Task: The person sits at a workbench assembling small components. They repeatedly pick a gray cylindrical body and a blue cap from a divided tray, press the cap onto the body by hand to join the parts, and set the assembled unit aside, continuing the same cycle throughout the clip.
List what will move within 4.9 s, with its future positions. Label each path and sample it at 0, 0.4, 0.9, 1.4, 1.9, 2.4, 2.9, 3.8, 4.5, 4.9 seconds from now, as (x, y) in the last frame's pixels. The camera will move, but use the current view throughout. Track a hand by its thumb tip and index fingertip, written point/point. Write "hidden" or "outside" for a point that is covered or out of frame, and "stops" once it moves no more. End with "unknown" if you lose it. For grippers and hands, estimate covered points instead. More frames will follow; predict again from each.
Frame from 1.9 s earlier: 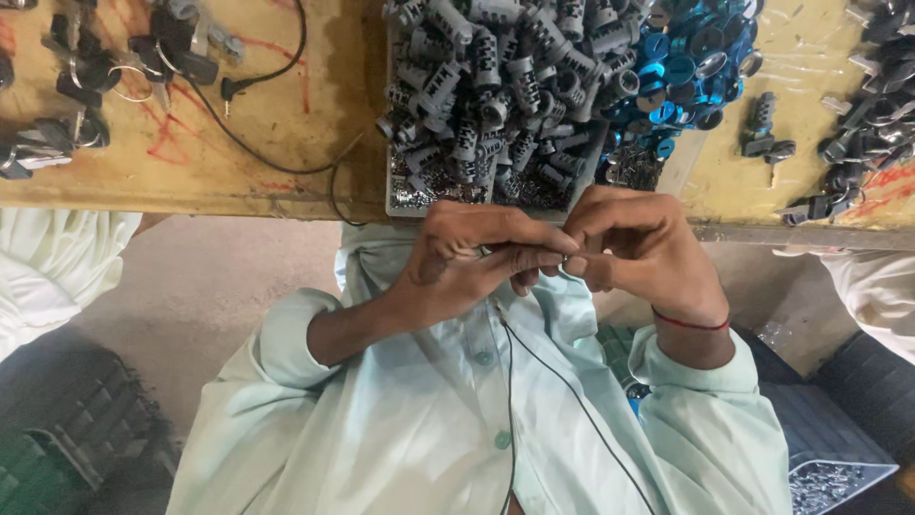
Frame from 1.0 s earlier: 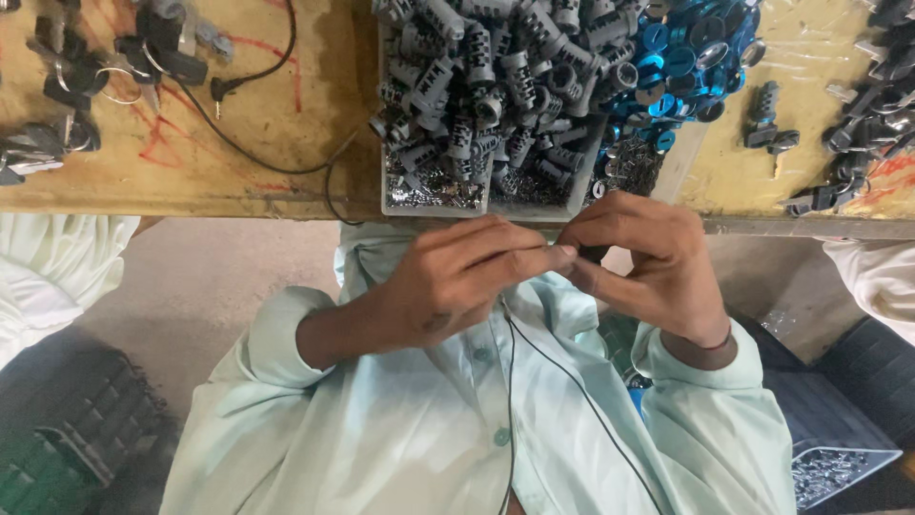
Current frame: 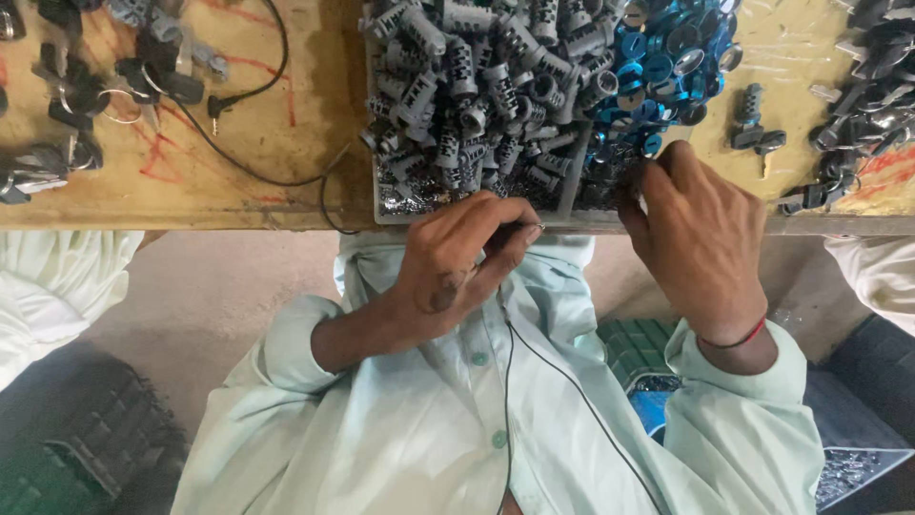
small metal lock insert: (540, 226) (549, 240) (551, 241) (542, 251) (551, 259) (546, 258) (550, 259) (548, 266) (555, 264) (545, 248)
left hand: (530, 232)/(527, 219) (541, 250)/(542, 236) (538, 250)/(541, 234) (532, 261)/(536, 246) (536, 267)/(546, 256) (528, 256)/(529, 241) (539, 267)/(533, 250) (530, 273)/(533, 260) (537, 270)/(543, 253) (533, 257)/(540, 248)
right hand: (624, 191)/(639, 189) (642, 192)/(650, 184) (553, 254)/(568, 241) (561, 253)/(559, 253) (569, 251)/(575, 246) (565, 265)/(573, 252) (563, 256)/(569, 244) (561, 266)/(564, 255) (565, 275)/(573, 264) (562, 245)/(560, 247)

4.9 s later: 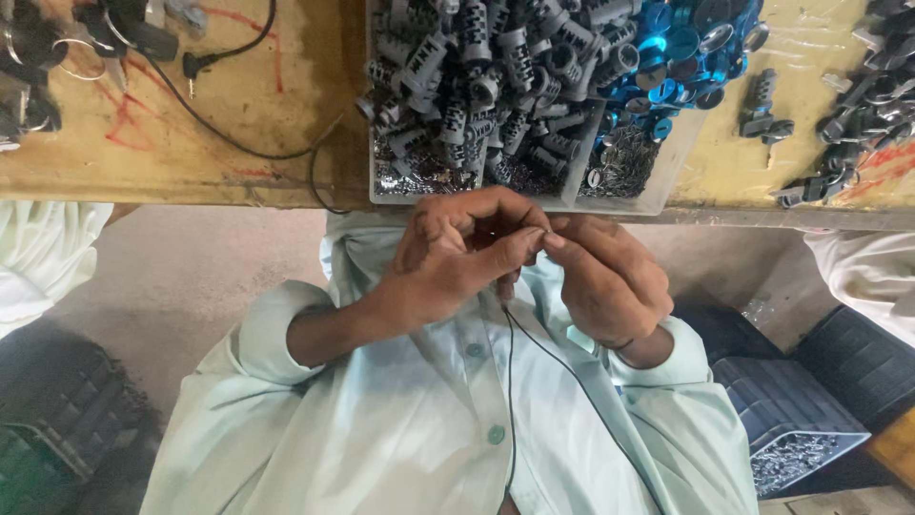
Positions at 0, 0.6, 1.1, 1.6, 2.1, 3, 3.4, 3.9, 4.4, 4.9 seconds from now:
gray slotted lock cylinder: (560, 145) (563, 153) (564, 164) (564, 242) (541, 232) (533, 234) (543, 237) (554, 240) (565, 244) (562, 251)
blue metal cap: (661, 129) (661, 129) (661, 129) (661, 129) (661, 129) (661, 129) (664, 128) (661, 131) (585, 262) (581, 261)
small metal lock insert: (545, 233) (537, 248) (542, 243) (550, 253) hidden hidden hidden hidden hidden hidden
left hand: (532, 242)/(539, 234) (527, 256)/(532, 243) (531, 252)/(533, 238) (536, 264)/(535, 257) (533, 245)/(515, 235) (534, 248)/(518, 238) (527, 264)/(535, 243) (541, 273)/(549, 267) (531, 261)/(538, 257) (552, 281)/(570, 231)
right hand: (561, 231)/(561, 233) (563, 192)/(581, 164) (569, 179)/(586, 155) (562, 243)/(572, 213) (572, 243)/(547, 218) (565, 234)/(552, 217) (659, 158)/(670, 137) (660, 157)/(670, 136) (587, 262)/(580, 243) (554, 264)/(557, 209)

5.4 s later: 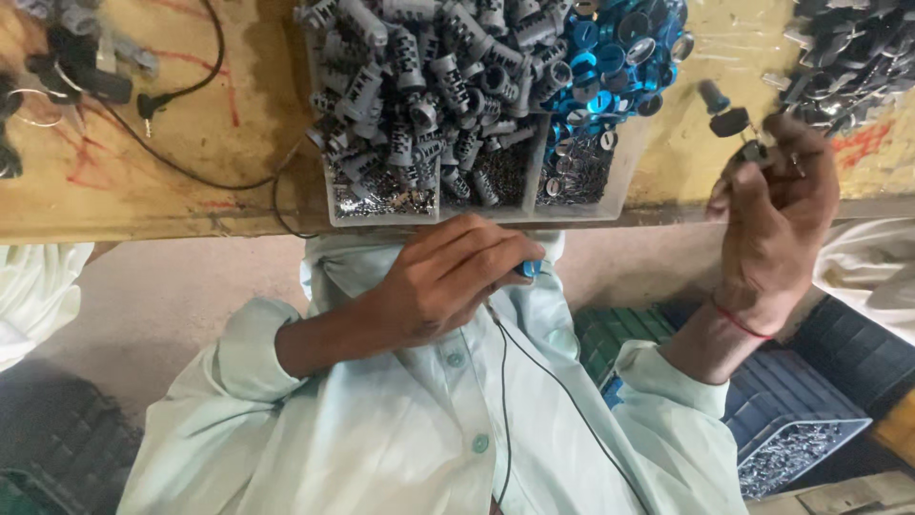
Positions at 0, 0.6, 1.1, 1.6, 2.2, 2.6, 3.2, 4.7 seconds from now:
gray slotted lock cylinder: (518, 267) (517, 267) (509, 300) hidden hidden hidden hidden hidden
blue metal cap: (530, 267) (525, 266) (514, 301) hidden hidden hidden hidden hidden
black keys on a ring with a gray cylinder: (733, 126) (556, 246) (542, 301) hidden hidden hidden hidden hidden
small metal lock insert: hidden hidden hidden hidden hidden (418, 214) (537, 212) (514, 234)
left hand: (521, 278)/(532, 246) (505, 272)/(514, 250) (502, 310)/(486, 293) (379, 239)/(392, 211) (411, 233)/(410, 212) (407, 227)/(409, 205) (513, 231)/(528, 197) (506, 243)/(510, 222)
right hand: (734, 166)/(762, 152) (557, 260)/(601, 252) (529, 258)/(534, 201) (530, 197)/(543, 189) (538, 187)/(544, 171) (548, 185)/(545, 182) (548, 205)/(527, 214) (535, 229)/(537, 197)

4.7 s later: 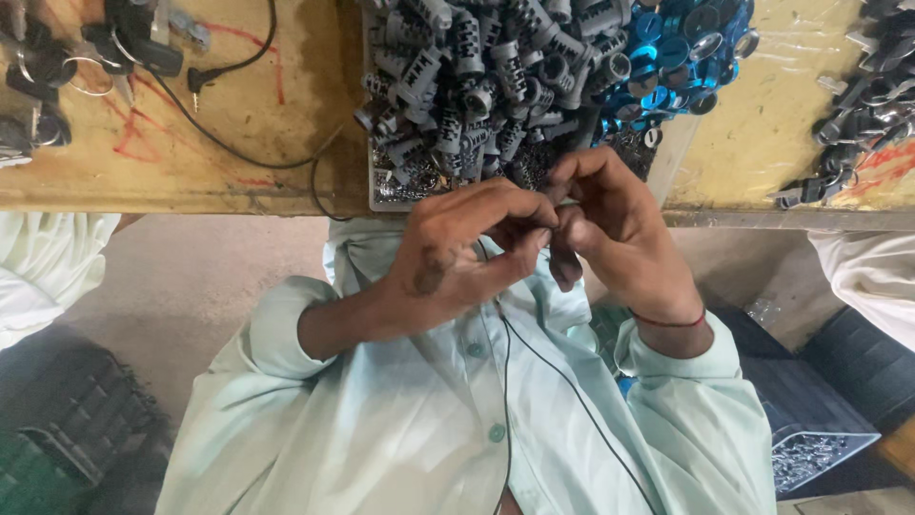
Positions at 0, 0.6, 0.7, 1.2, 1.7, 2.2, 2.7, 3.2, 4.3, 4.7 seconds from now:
small metal lock insert: (550, 229) (551, 225) (552, 222) (562, 229) (558, 234) (551, 228) (552, 245) (577, 257) (563, 243) (560, 244)
left hand: (542, 237)/(548, 216) (536, 230)/(547, 223) (538, 230)/(548, 223) (548, 232)/(556, 225) (543, 239)/(544, 226) (540, 238)/(542, 223) (543, 255)/(548, 235) (544, 245)/(567, 250) (550, 251)/(549, 229) (548, 262)/(540, 231)
right hand: (573, 224)/(575, 192) (635, 192)/(645, 181) (623, 200)/(632, 185) (562, 240)/(583, 231) (558, 240)/(590, 231) (569, 226)/(570, 227) (565, 240)/(565, 232) (588, 251)/(583, 238) (569, 234)/(576, 225) (581, 230)/(579, 227)

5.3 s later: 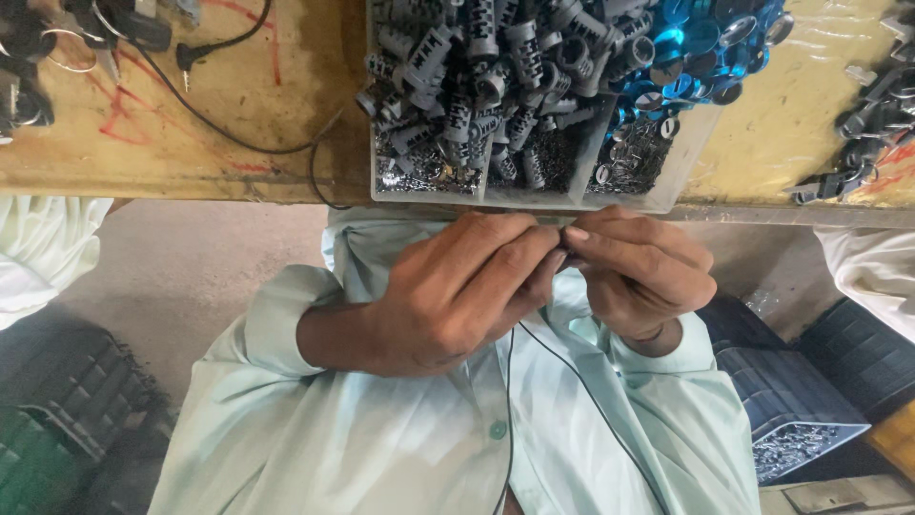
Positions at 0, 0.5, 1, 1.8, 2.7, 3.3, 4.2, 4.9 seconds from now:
small metal lock insert: (563, 245) (562, 256) (585, 255) (585, 264) (576, 267) (579, 263) (576, 257) (575, 255)
left hand: (551, 256)/(549, 231) (551, 262)/(545, 244) (560, 250)/(564, 229) (566, 268)/(563, 244) (563, 268)/(560, 248) (557, 264)/(559, 254) (556, 261)/(560, 246) (560, 266)/(567, 239)
right hand: (582, 235)/(582, 231) (591, 246)/(579, 244) (603, 254)/(603, 237) (598, 245)/(594, 240) (591, 271)/(588, 248) (580, 252)/(609, 249) (585, 250)/(609, 235) (584, 251)/(593, 238)

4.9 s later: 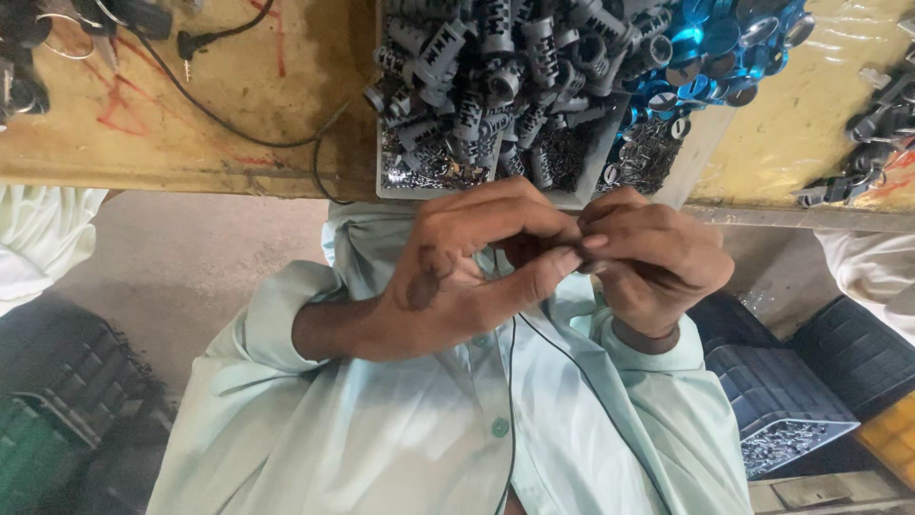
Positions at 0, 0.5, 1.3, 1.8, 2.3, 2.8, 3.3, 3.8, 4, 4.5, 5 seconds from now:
gray slotted lock cylinder: (540, 167) (540, 167) (570, 169) (582, 232) (567, 230) (568, 237) hidden hidden hidden hidden hidden
blue metal cap: hidden hidden hidden hidden hidden hidden (644, 200) (582, 254) (565, 255) (561, 256) (581, 250)
black-headed key set: hidden hidden hidden hidden hidden hidden hidden hidden hidden (873, 112) (626, 235)
small metal lock insert: (582, 255) (572, 253) (555, 237) (574, 242) hidden hidden hidden hidden hidden hidden hidden
left hand: (567, 266)/(575, 239) (561, 262)/(563, 241) (541, 243)/(555, 232) (559, 251)/(550, 242) (559, 234)/(553, 218) (557, 264)/(562, 226) (548, 267)/(584, 241) (555, 257)/(553, 257) (546, 270)/(553, 266) (559, 272)/(576, 238) (567, 246)/(589, 222)
right hand: (590, 251)/(600, 237) (574, 252)/(585, 238) (574, 189)/(587, 158) (582, 225)/(591, 204) (579, 223)/(575, 215) (670, 148)/(685, 123) (652, 208)/(650, 178) (604, 256)/(582, 239) (584, 261)/(591, 209) (822, 123)/(849, 104) (645, 232)/(652, 212)

